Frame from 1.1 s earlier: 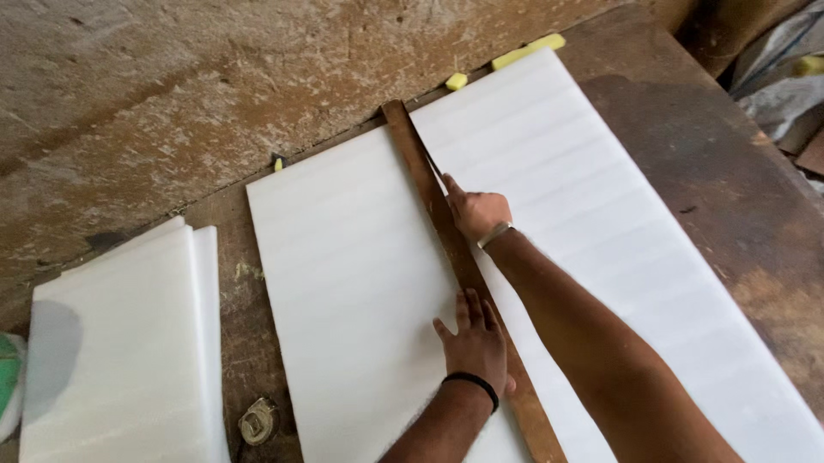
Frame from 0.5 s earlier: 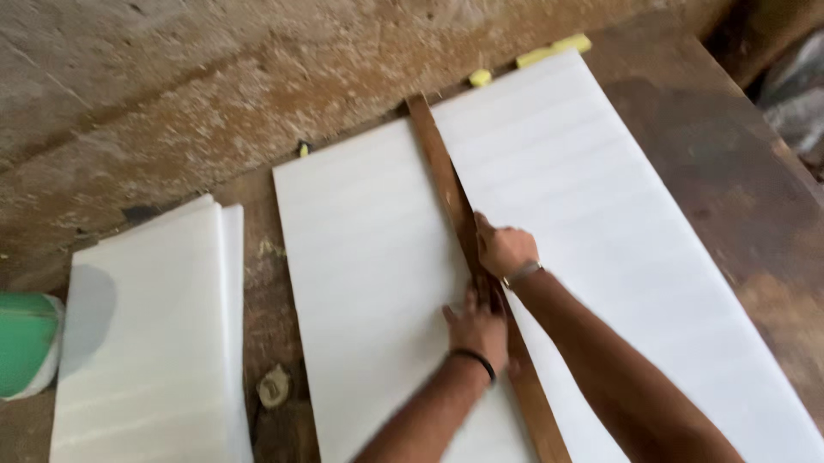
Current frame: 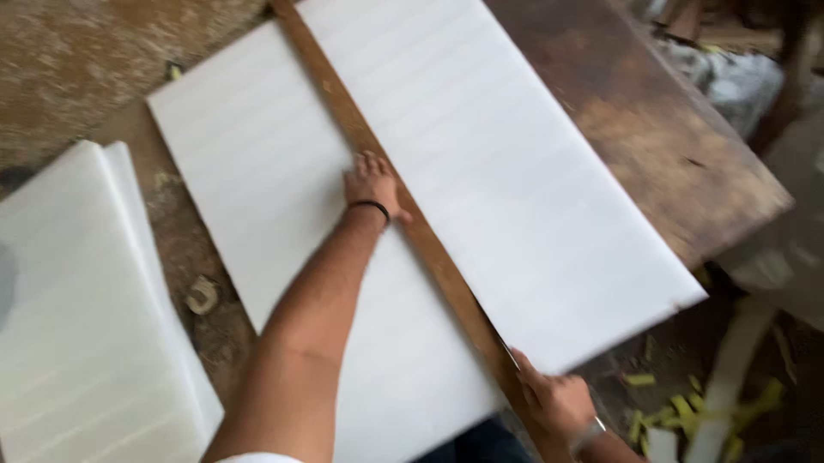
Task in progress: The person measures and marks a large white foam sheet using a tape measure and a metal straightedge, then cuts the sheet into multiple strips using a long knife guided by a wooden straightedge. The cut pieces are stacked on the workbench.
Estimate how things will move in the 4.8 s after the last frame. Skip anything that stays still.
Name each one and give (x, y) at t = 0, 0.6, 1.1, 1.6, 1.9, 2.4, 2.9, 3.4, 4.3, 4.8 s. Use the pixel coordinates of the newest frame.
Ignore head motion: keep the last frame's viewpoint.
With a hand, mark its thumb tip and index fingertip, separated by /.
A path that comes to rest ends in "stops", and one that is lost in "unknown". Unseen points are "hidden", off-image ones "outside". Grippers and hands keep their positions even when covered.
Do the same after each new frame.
long metal knife: (496, 332) (573, 436) (716, 431) (529, 316) (633, 235) (596, 291) (383, 450) (324, 440) hidden hidden
white foam strip: (496, 167) (496, 167) (496, 167) (496, 167) (523, 136) (471, 119) (471, 119) (471, 119) hidden hidden
left hand: (407, 219)/(379, 157) (477, 316)/(442, 254) (480, 372)/(466, 322) (392, 440)/(393, 406) outside/(393, 439) outside/(393, 461) outside outside outside outside
right hand: (520, 374)/(511, 343) outside/(577, 428) (649, 460)/(652, 442) (564, 322)/(562, 314) (642, 262)/(638, 264) (609, 313)/(601, 312) (403, 421)/(400, 400) outside outside outside

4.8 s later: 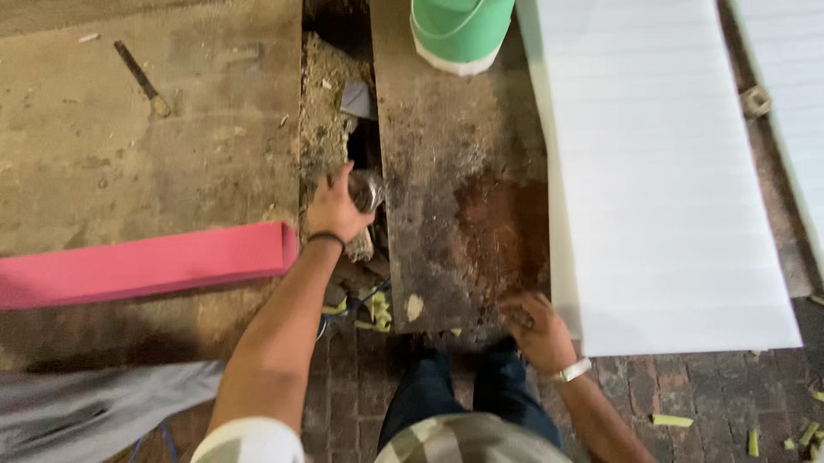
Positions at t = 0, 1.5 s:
metal glue spray gun: (363, 199) outside
left hand: (372, 217)/(349, 162) outside
right hand: (502, 320)/(499, 309) outside

